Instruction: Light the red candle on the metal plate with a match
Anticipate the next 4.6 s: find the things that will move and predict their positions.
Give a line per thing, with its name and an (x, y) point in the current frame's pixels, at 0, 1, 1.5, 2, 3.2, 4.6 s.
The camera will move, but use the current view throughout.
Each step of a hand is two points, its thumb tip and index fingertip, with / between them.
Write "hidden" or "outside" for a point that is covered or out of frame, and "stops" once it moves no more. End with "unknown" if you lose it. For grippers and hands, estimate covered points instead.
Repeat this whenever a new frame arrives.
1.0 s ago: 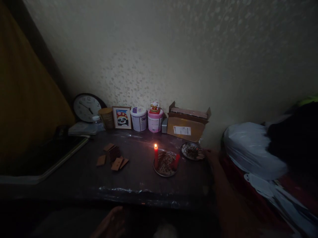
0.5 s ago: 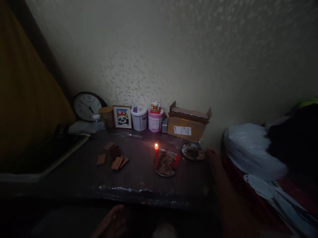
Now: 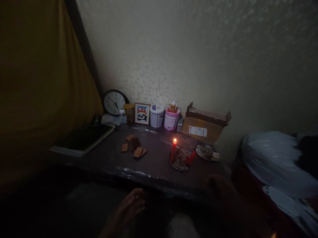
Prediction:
small brown matchbox: hidden (155, 192) (162, 185) (158, 185) (155, 186) (155, 187)
left hand: (134, 196)/(141, 191) (150, 196)/(153, 186) (161, 191)/(162, 180) (158, 190)/(160, 181) (155, 194)/(156, 182) (154, 196)/(156, 184)

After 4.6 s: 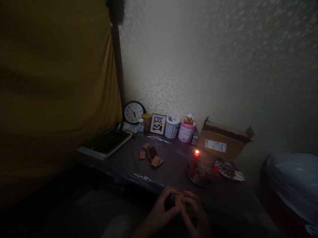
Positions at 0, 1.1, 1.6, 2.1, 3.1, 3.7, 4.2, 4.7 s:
small brown matchbox: (179, 201) (180, 202) (181, 204) (182, 205) (182, 203) (180, 206) (179, 207) (178, 207)
left hand: (181, 210)/(181, 197) (181, 210)/(182, 197) (182, 212)/(184, 199) (184, 213)/(185, 198) (175, 196)/(179, 198) (175, 195)/(180, 197) (175, 198)/(180, 198) (175, 199)/(178, 200)
right hand: (183, 210)/(183, 201) (184, 210)/(183, 195) (184, 212)/(183, 197) (185, 212)/(184, 198) (186, 213)/(186, 199) (184, 215)/(183, 201) (183, 220)/(182, 203) (184, 223)/(179, 207)

